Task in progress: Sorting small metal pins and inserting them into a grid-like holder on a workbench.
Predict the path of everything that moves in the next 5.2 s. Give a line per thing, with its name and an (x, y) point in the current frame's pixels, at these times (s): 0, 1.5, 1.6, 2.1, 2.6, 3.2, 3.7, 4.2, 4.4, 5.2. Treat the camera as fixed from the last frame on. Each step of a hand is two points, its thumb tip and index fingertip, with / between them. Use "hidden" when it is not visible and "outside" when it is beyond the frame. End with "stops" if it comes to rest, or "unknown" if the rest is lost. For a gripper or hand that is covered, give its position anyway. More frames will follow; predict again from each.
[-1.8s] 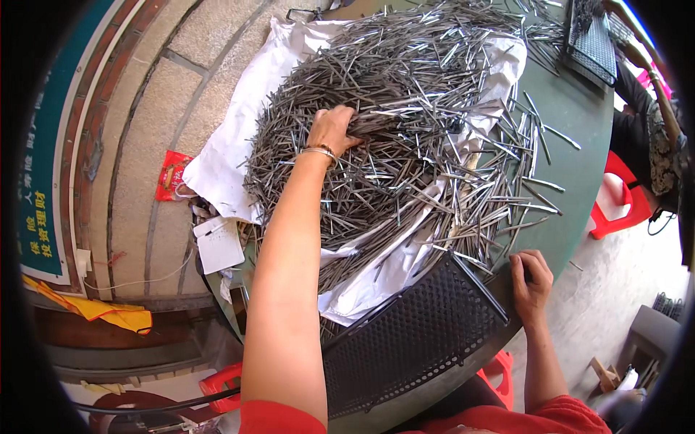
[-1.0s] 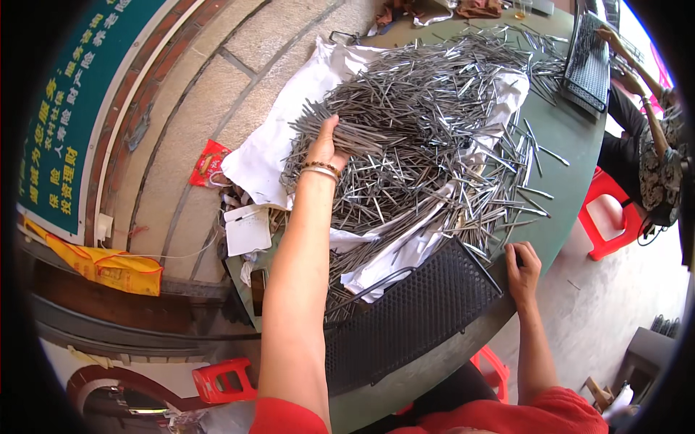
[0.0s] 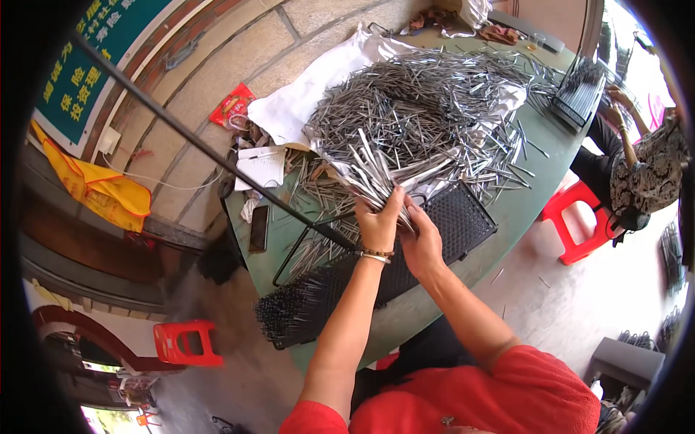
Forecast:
bundle of metal pins: (378, 184) (348, 333) (355, 328) (345, 333) (355, 339) (351, 334) (353, 340) (361, 349) (363, 345) (358, 337)
left hand: (398, 189)/(393, 184) (370, 336)/(357, 322) (368, 335)/(356, 322) (360, 333)/(349, 329) (368, 334)/(355, 327) (364, 331)/(356, 328) (364, 338)/(365, 333) (372, 348)/(373, 341) (373, 345)/(374, 335) (371, 341)/(370, 327)
right hand: (413, 210)/(402, 197) (334, 322)/(333, 318) (332, 313)/(332, 310) (334, 245)/(334, 239) (331, 248)/(331, 242) (327, 252)/(327, 246) (332, 254)/(333, 249) (330, 251)/(331, 245) (330, 250)/(331, 244) (326, 265)/(327, 251)

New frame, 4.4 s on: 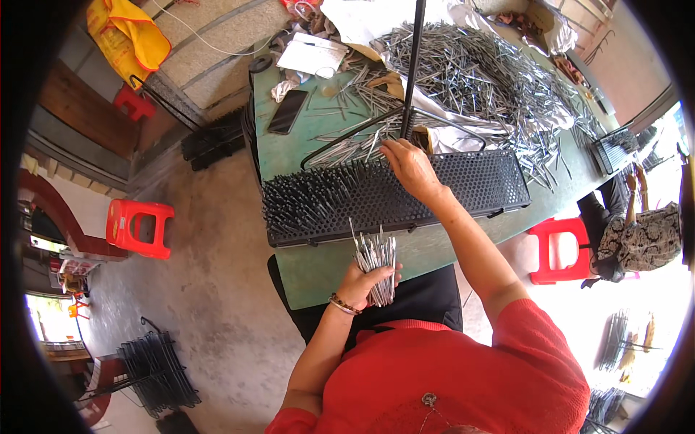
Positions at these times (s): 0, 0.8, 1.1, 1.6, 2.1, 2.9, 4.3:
bundle of metal pins: (377, 267) (379, 255) (383, 253) (382, 261) (378, 262) (378, 259) (380, 256)
left hand: (390, 270)/(391, 259) (395, 263)/(395, 248) (398, 264)/(399, 247) (396, 262)/(396, 248) (389, 261)/(392, 249) (391, 259)/(392, 251) (393, 254)/(392, 245)
right hand: (384, 151)/(386, 147) (382, 162)/(387, 149) (368, 209)/(363, 202) (379, 157)/(379, 146) (372, 162)/(371, 150) (372, 168)/(367, 155) (384, 153)/(384, 144)

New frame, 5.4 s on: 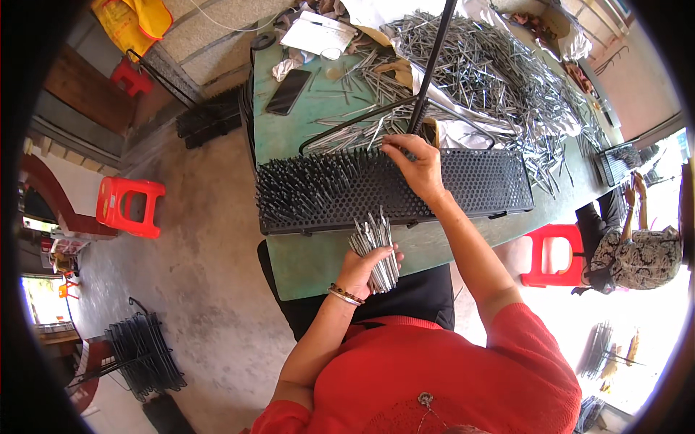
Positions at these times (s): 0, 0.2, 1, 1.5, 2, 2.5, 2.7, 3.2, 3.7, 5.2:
right hand: (387, 150)/(388, 139) (381, 156)/(380, 143) (389, 161)/(366, 143) (379, 223)/(388, 217) (395, 172)/(393, 168) (386, 147)/(388, 134) (385, 149)/(386, 138) (383, 157)/(381, 134) (384, 164)/(383, 152) (383, 142)/(384, 134)

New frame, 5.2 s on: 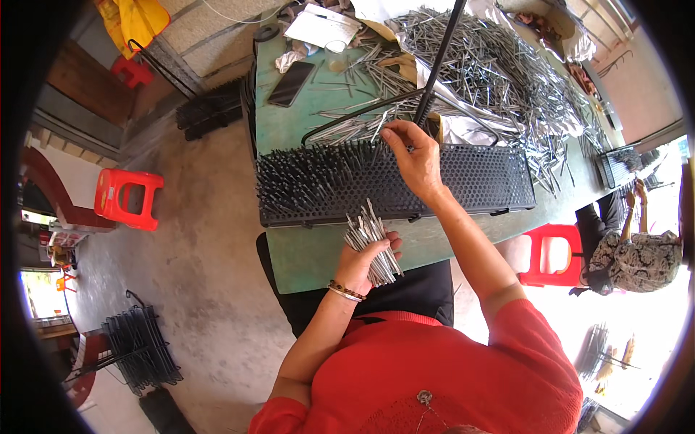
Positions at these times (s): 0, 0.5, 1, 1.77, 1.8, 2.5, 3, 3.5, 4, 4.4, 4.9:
right hand: (387, 135)/(388, 127) (385, 140)/(386, 131) (386, 140)/(386, 134) (372, 150)/(370, 139) (373, 151)/(371, 139) (385, 187)/(391, 195) (385, 144)/(388, 137) (378, 154)/(380, 147) (374, 156)/(376, 149) (374, 158)/(376, 148) (382, 157)/(383, 149)

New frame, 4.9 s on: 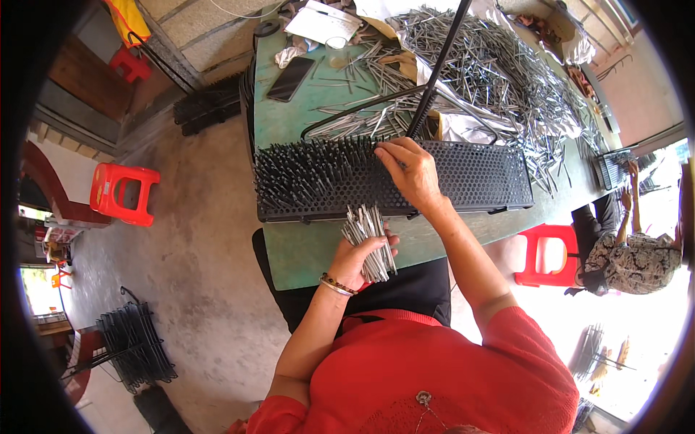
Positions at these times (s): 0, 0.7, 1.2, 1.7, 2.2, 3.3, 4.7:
right hand: (383, 153)/(384, 145) (374, 197)/(373, 197) (366, 145)/(368, 135) (360, 155)/(361, 142) (370, 193)/(372, 184) (394, 151)/(398, 148) (380, 158)/(379, 143)

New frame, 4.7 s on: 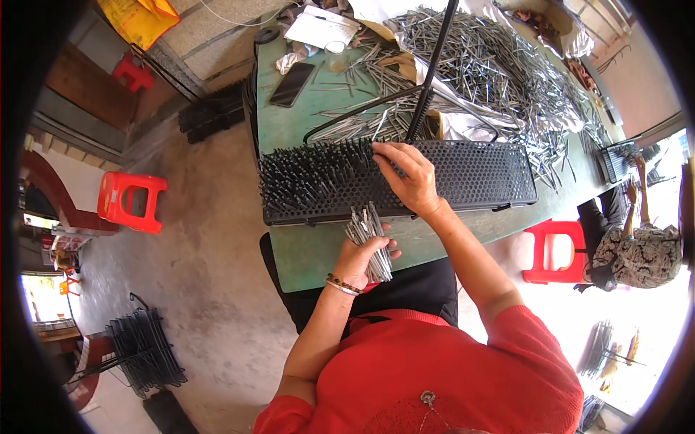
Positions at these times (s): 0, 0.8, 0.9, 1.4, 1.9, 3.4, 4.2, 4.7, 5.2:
right hand: (381, 159)/(379, 144) (377, 159)/(373, 146) (378, 160)/(376, 148) (377, 202)/(379, 201) (365, 150)/(372, 142) (358, 167)/(355, 152) (381, 196)/(381, 197) (378, 149)/(382, 141) (371, 161)/(373, 146)

